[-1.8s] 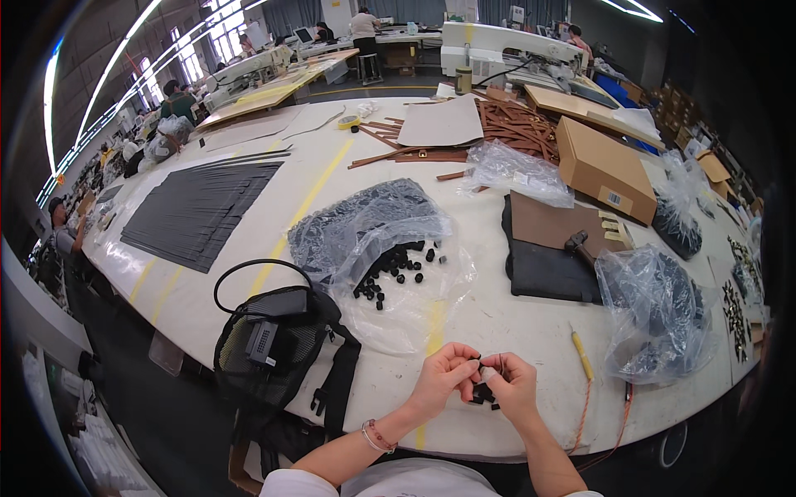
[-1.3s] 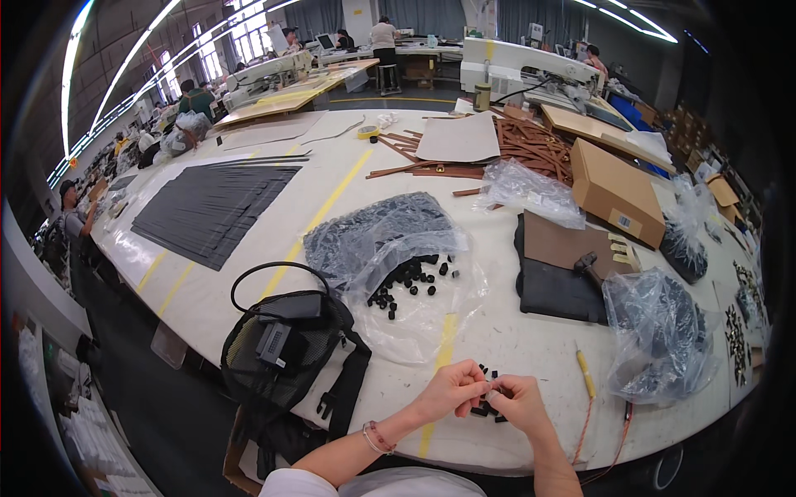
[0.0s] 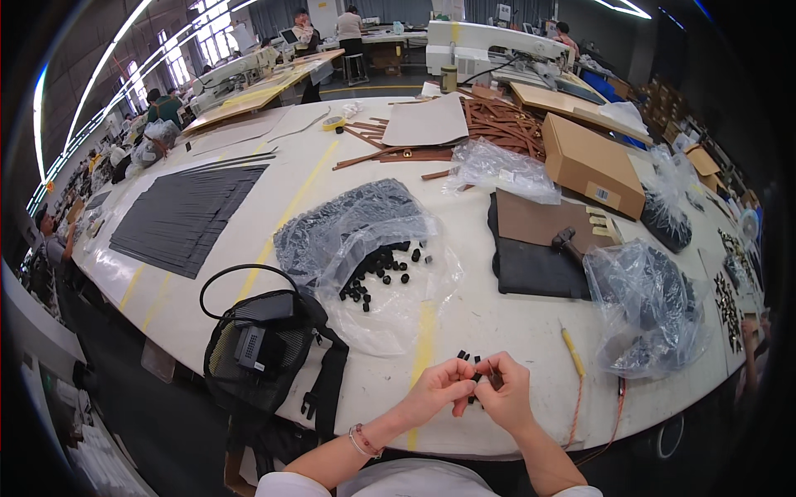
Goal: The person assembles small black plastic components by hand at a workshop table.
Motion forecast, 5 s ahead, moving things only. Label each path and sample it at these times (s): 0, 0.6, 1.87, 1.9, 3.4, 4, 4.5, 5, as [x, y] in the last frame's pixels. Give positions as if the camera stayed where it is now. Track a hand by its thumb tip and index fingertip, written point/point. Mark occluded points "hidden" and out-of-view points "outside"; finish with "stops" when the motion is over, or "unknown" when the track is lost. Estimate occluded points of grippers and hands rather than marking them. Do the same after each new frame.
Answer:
metal tweezers: [494, 376] [484, 377] [463, 391] [463, 391] [462, 365] [511, 358] [499, 351] [496, 348]
small black loop: [478, 376] [468, 394] [455, 385] [455, 385] [449, 357] hidden hidden hidden
left hand: [471, 384]/[472, 381] [461, 394]/[461, 392] [448, 381]/[460, 375] [448, 382]/[460, 376] [447, 365]/[445, 352] [445, 354]/[444, 342] [459, 357]/[456, 347] [462, 350]/[461, 343]
right hand: [481, 379]/[481, 370] [477, 397]/[476, 392] [469, 391]/[465, 392] [469, 391]/[465, 393] [462, 368]/[465, 364] [497, 358]/[497, 350] [496, 355]/[494, 346] [497, 351]/[494, 346]

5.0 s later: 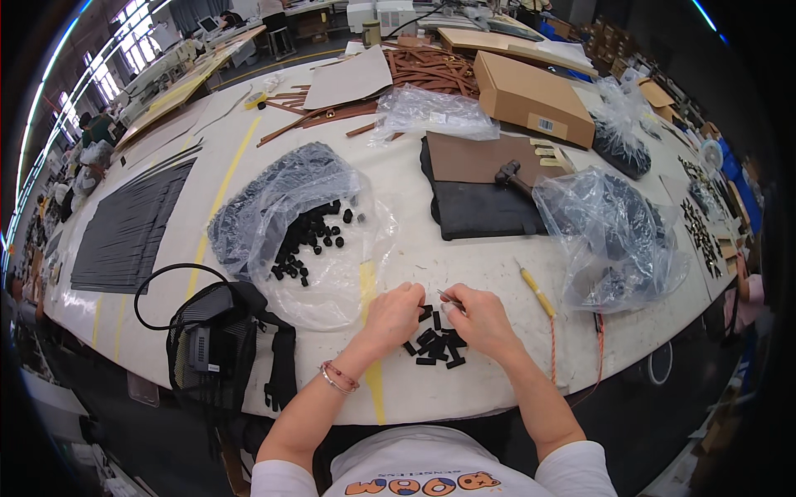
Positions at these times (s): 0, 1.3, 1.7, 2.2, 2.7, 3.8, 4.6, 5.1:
metal tweezers: [453, 302] [447, 325] [446, 336] [437, 352] [441, 344] [421, 345] [422, 352] [426, 330]
small black loop: [423, 311] [424, 333] [425, 336] [424, 345] [427, 362] [411, 341] [412, 346] [413, 323]
left hand: [418, 309]/[416, 302] [420, 337]/[417, 329] [421, 343]/[420, 344] [419, 345]/[421, 347] [422, 361]/[418, 361] [405, 341]/[414, 336] [405, 344]/[418, 340] [409, 330]/[406, 323]
right hand: [453, 305]/[450, 300] [437, 340]/[432, 338] [436, 339]/[433, 332] [436, 350]/[429, 338] [439, 363]/[435, 355] [432, 345]/[425, 350] [429, 353]/[425, 358] [429, 331]/[429, 328]

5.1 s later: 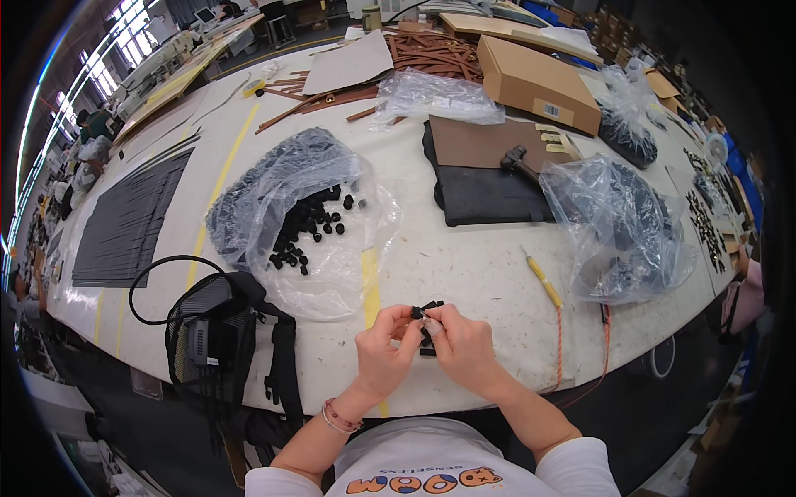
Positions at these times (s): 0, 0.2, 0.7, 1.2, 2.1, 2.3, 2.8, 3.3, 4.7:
metal tweezers: [430, 321] [426, 319] [455, 287] [448, 307] [450, 322] [449, 322] [442, 323] [445, 325] [423, 336]
small black loop: hidden hidden hidden [419, 313] [427, 321] [427, 324] [426, 318] [428, 329] [411, 331]
left hand: [413, 320]/[410, 313] [408, 319]/[406, 313] [407, 315]/[400, 303] [414, 315]/[412, 313] [421, 322]/[421, 323] [423, 326]/[420, 326] [418, 320]/[420, 324] [423, 329]/[424, 330] [406, 330]/[416, 326]
right hand: [434, 322]/[433, 318] [429, 323]/[429, 317] [456, 297]/[447, 294] [436, 320]/[434, 314] [442, 324]/[438, 317] [440, 324]/[437, 316] [437, 327]/[437, 317] [438, 331]/[434, 319] [434, 339]/[425, 340]

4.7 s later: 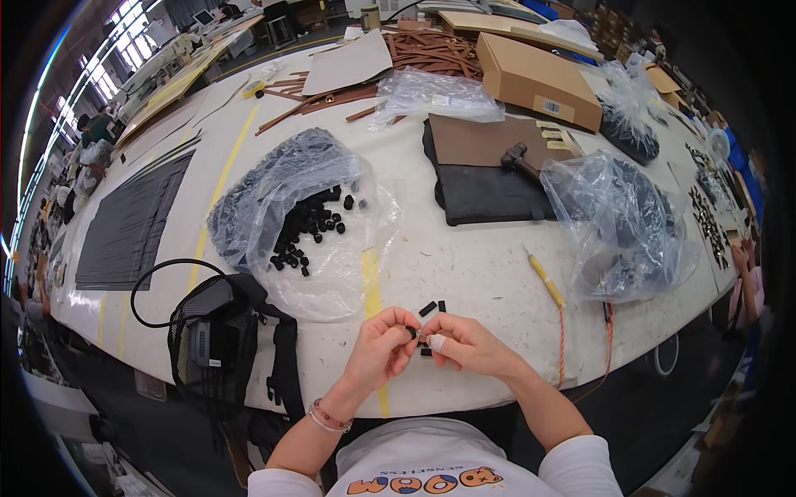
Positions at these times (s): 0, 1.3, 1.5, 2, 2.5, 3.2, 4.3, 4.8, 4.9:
metal tweezers: [424, 337] [426, 315] [425, 316] [449, 298] [463, 301] [445, 312] [447, 331] [446, 324] [446, 323]
small black loop: [412, 332] [410, 310] [408, 311] [356, 268] hidden hidden hidden hidden hidden
left hand: [407, 331]/[417, 326] [407, 318]/[401, 308] [412, 320]/[402, 315] [376, 290]/[362, 286] [420, 311]/[418, 305] [412, 315]/[420, 314] [416, 327]/[419, 329] [406, 324]/[417, 327] [405, 325]/[418, 326]
right hand: [435, 339]/[426, 340] [426, 318]/[427, 318] [425, 321]/[426, 321] [447, 304]/[447, 298] [460, 306]/[457, 301] [436, 321]/[430, 316] [440, 330]/[437, 324] stops

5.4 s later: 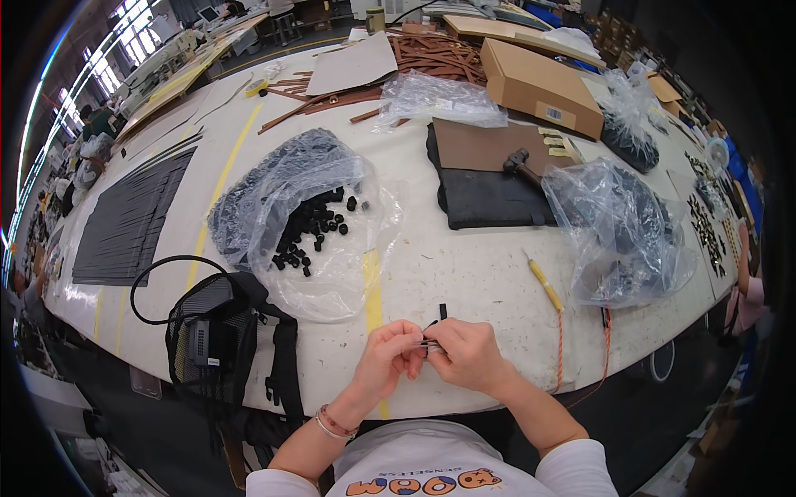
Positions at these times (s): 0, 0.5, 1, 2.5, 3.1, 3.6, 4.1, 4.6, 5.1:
metal tweezers: [434, 345] [445, 339] [442, 333] [427, 347] [422, 316] [432, 320] [439, 323] [446, 309] [454, 308]
small black loop: [424, 343] [429, 347] [431, 356] [419, 341] [408, 310] [409, 313] [421, 317] [427, 324] [372, 290]
left hand: [416, 334]/[420, 339] [426, 345]/[426, 341] [424, 356]/[423, 354] [410, 342]/[422, 336] [403, 325]/[409, 315] [411, 320]/[411, 315] [415, 323]/[422, 327] [421, 330]/[424, 319] [377, 298]/[380, 302]
right hand: [437, 342]/[432, 336] [436, 341]/[433, 332] [438, 350]/[439, 347] [439, 349]/[432, 353] [428, 321]/[425, 315] [434, 324]/[433, 313] [431, 327]/[429, 319] [435, 323]/[436, 326] [446, 314]/[448, 316]

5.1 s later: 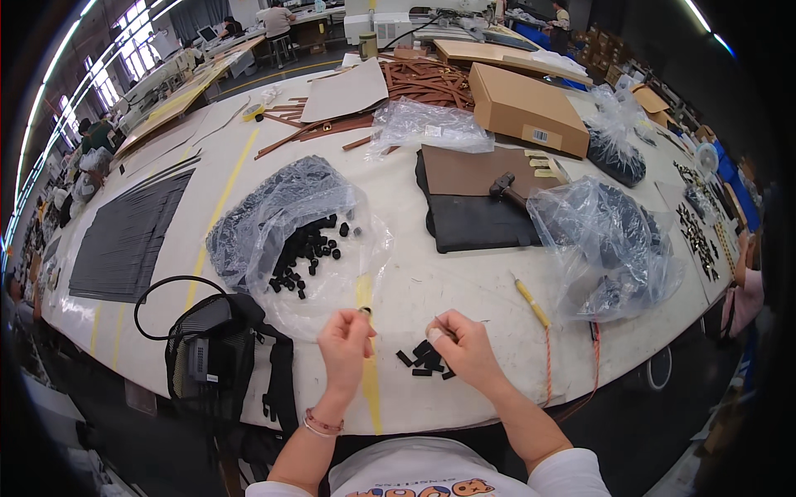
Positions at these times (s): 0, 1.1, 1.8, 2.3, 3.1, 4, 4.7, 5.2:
metal tweezers: [443, 328] [430, 326] [440, 328] [446, 341] [451, 340] [427, 341] [416, 350] [414, 358]
small black loop: hidden [415, 344] [423, 331] [434, 342] [439, 357] [422, 349] [402, 347] [403, 353]
left hand: [369, 320]/[371, 324] [407, 342]/[414, 339] [417, 340]/[419, 341] [423, 332]/[423, 342] [430, 357]/[429, 357] [418, 352]/[413, 351] [399, 347]/[408, 340] [397, 351]/[406, 347]
right hand: [436, 334]/[437, 336] [422, 343]/[417, 347] [433, 338]/[433, 333] [438, 338]/[439, 336] [442, 356]/[438, 347] [425, 348]/[427, 341] [424, 353]/[418, 353] [422, 360]/[413, 361]

